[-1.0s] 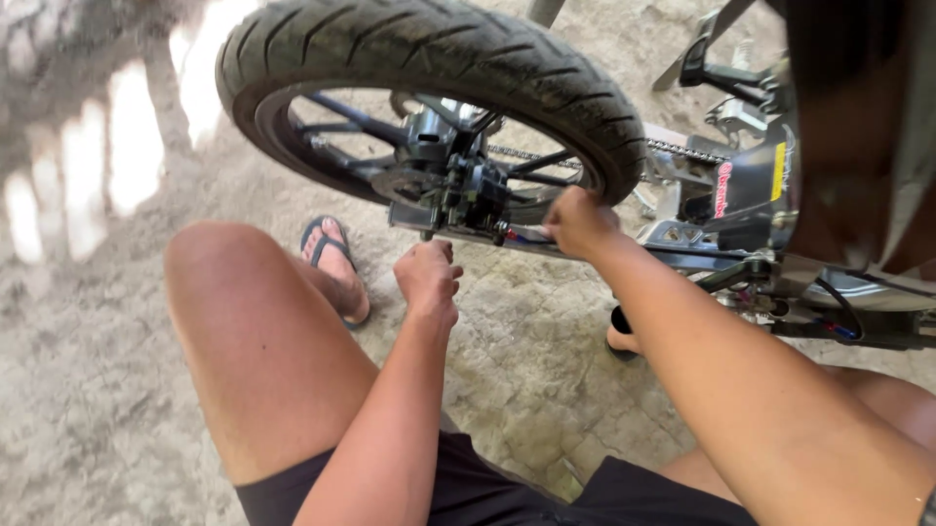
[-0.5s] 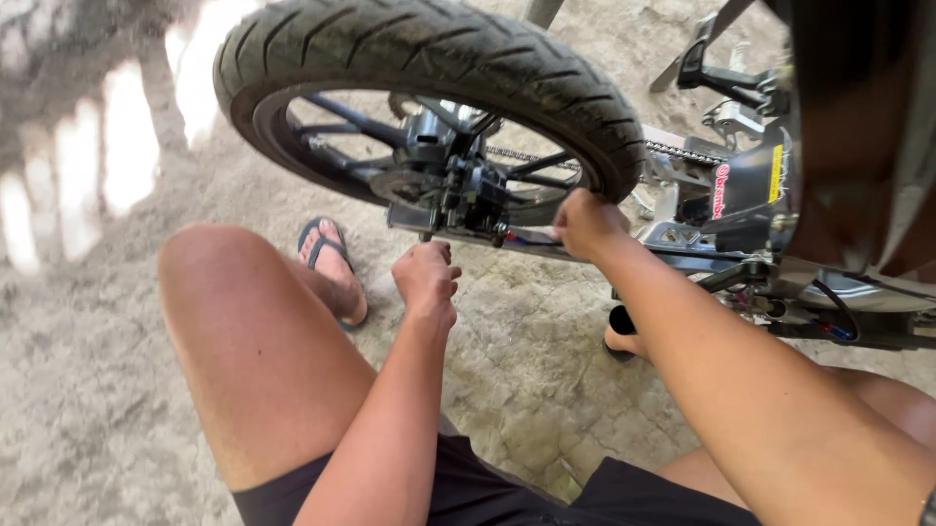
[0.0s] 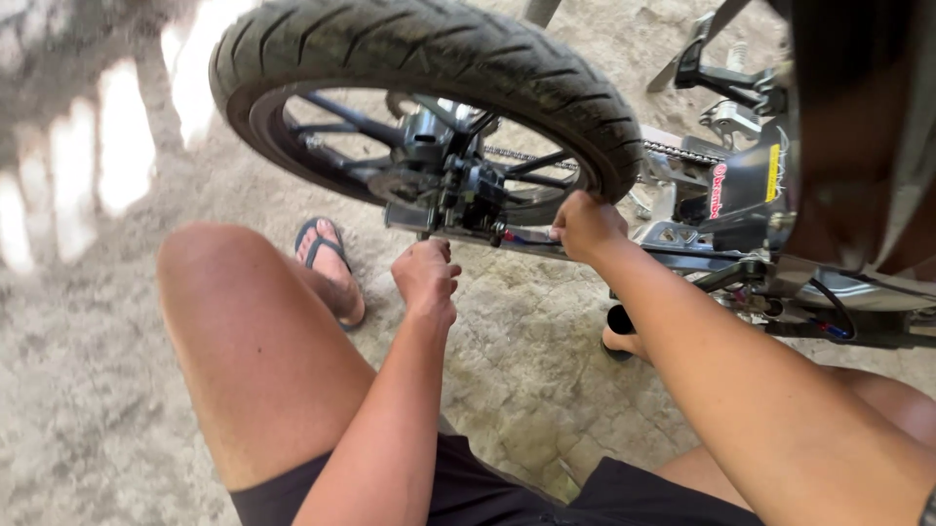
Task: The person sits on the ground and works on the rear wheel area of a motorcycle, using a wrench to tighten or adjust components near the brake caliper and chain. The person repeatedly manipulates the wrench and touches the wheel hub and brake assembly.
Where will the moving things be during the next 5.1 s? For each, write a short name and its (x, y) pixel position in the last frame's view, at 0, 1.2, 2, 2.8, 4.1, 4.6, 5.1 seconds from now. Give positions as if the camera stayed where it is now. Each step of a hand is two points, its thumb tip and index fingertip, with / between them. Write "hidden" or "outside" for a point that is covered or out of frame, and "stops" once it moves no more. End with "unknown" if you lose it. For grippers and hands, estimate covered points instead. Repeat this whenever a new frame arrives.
right hand: (547, 231)/(553, 231) (523, 217)/(526, 214) (553, 233)/(562, 230) (531, 221)/(531, 219) (548, 229)/(559, 226) stops

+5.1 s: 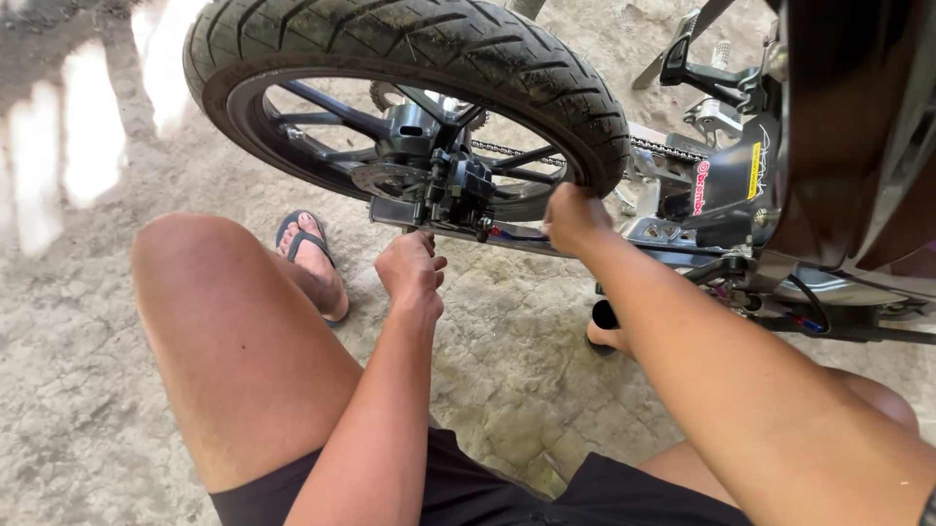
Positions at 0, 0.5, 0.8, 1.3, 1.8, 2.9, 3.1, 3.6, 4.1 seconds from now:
small grey metal tool: hidden hidden (518, 204) (517, 201) (513, 200) (619, 281) (646, 304) (675, 336) (628, 318)
left hand: (425, 240)/(431, 238) (425, 238)/(432, 237) (435, 236)/(441, 235) (436, 236)/(443, 232) (430, 238)/(436, 234) (555, 268)/(569, 257) (632, 294)/(648, 298) (663, 336)/(663, 319) (608, 315)/(608, 302)
right hand: (536, 228)/(544, 224) (542, 227)/(551, 222) (524, 214)/(529, 210) (525, 215)/(530, 208) (522, 216)/(526, 208) (629, 278)/(614, 280) (663, 303)/(641, 301) (704, 329)/(664, 334) (655, 314)/(631, 320)

